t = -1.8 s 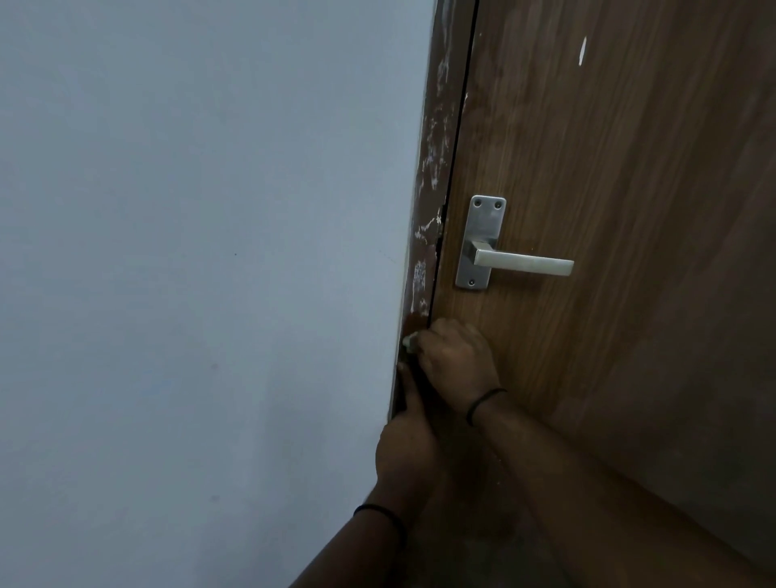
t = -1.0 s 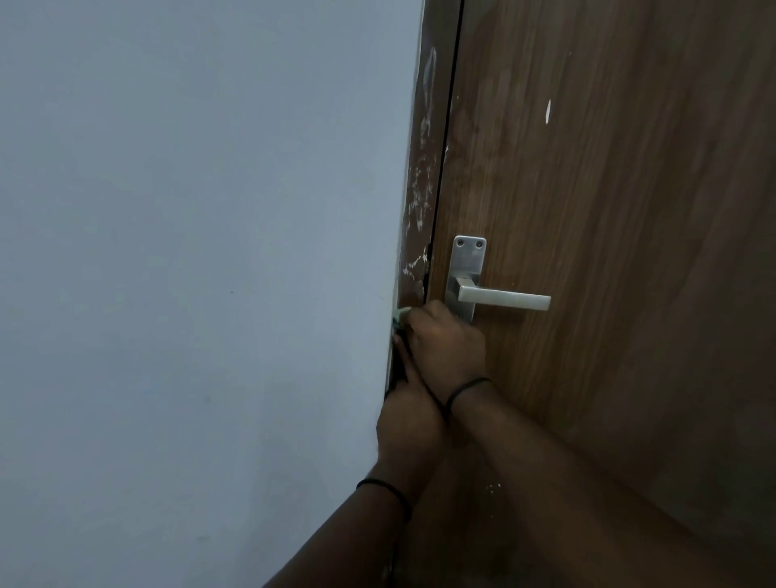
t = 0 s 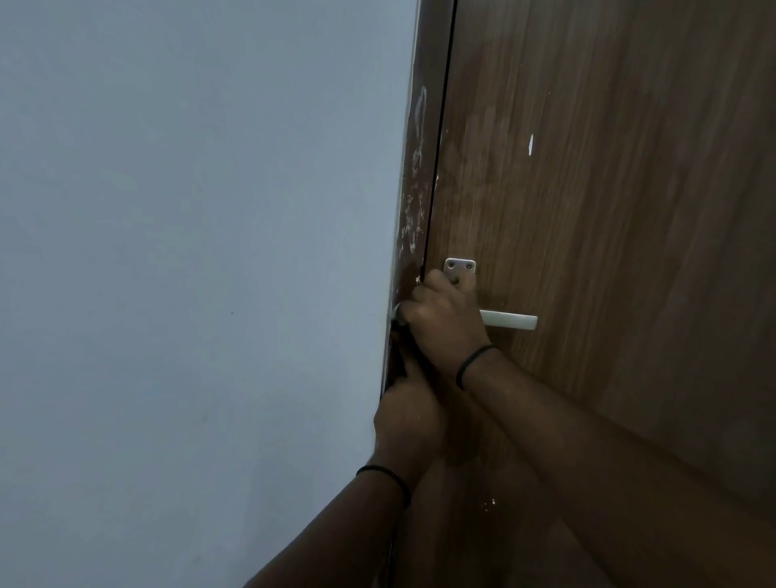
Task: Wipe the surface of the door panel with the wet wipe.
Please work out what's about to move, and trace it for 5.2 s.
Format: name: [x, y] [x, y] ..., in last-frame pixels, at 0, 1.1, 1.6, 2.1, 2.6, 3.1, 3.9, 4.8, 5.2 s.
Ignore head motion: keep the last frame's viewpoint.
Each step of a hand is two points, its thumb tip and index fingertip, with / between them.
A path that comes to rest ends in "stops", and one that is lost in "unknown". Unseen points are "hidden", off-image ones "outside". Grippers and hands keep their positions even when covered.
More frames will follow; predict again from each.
crumpled light blue wet wipe: [396, 313] [406, 210] [412, 141] [421, 156] [443, 155] [466, 207] [547, 170] [482, 241] [450, 254]
left hand: [438, 375]/[404, 341] [432, 297]/[431, 282] [437, 249]/[434, 235] [431, 257]/[405, 192] [444, 242]/[418, 187] [441, 252]/[432, 197] [480, 262]/[481, 210] [447, 295]/[439, 254] [438, 304]/[431, 266]
right hand: [416, 308]/[415, 318] [436, 224]/[419, 227] [440, 157]/[422, 160] [438, 158]/[429, 166] [457, 155]/[445, 159] [479, 214]/[470, 209] [558, 175]/[548, 168] [491, 235]/[481, 236] [464, 256]/[451, 248]

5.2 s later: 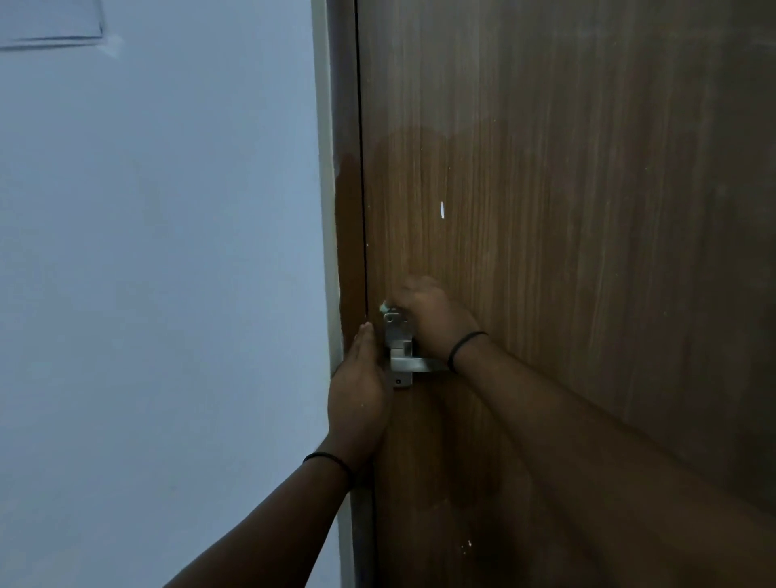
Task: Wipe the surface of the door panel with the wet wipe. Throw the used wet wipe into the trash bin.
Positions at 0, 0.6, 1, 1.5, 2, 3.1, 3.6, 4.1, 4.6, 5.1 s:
crumpled light blue wet wipe: [387, 309] [383, 336] [391, 318] [385, 342] [397, 360] [424, 411] [428, 403] [489, 445] [515, 299] [556, 164]
left hand: [378, 357]/[370, 322] [372, 368]/[364, 333] [376, 370]/[368, 335] [374, 373]/[364, 342] [374, 374]/[364, 354] [359, 376]/[383, 399] [417, 410]/[427, 400] [477, 448]/[474, 430] [497, 300]/[509, 301] [546, 148]/[546, 159]
right hand: [399, 310]/[388, 303] [395, 341]/[386, 338] [397, 323]/[392, 323] [394, 346]/[387, 334] [405, 387]/[398, 375] [422, 406]/[429, 405] [436, 410]/[422, 386] [499, 440]/[491, 427] [528, 289]/[516, 290] [569, 174]/[562, 159]

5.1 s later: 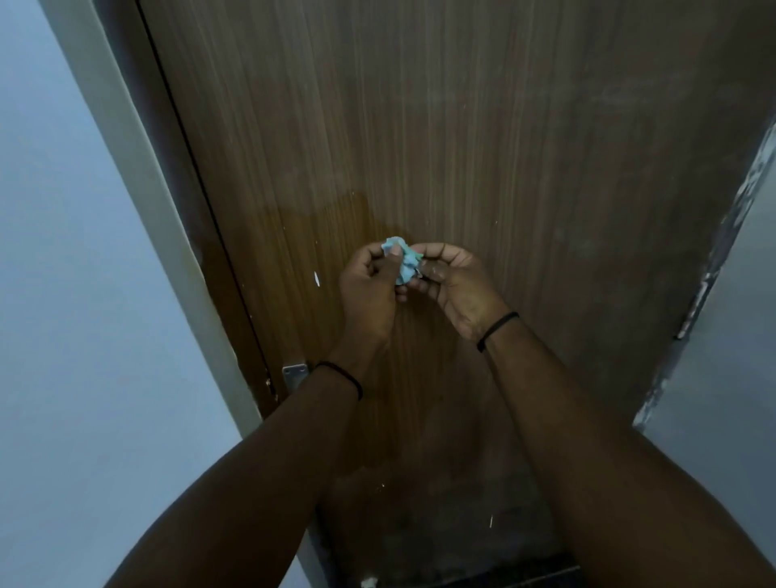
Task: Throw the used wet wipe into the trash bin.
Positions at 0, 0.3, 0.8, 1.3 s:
crumpled light blue wet wipe: [404, 259] [449, 277] [653, 406] outside
left hand: [392, 250]/[396, 251] [443, 281]/[446, 269] [652, 395]/[650, 402] outside
right hand: [417, 263]/[409, 255] [452, 275]/[451, 262] [675, 407]/[663, 405] outside

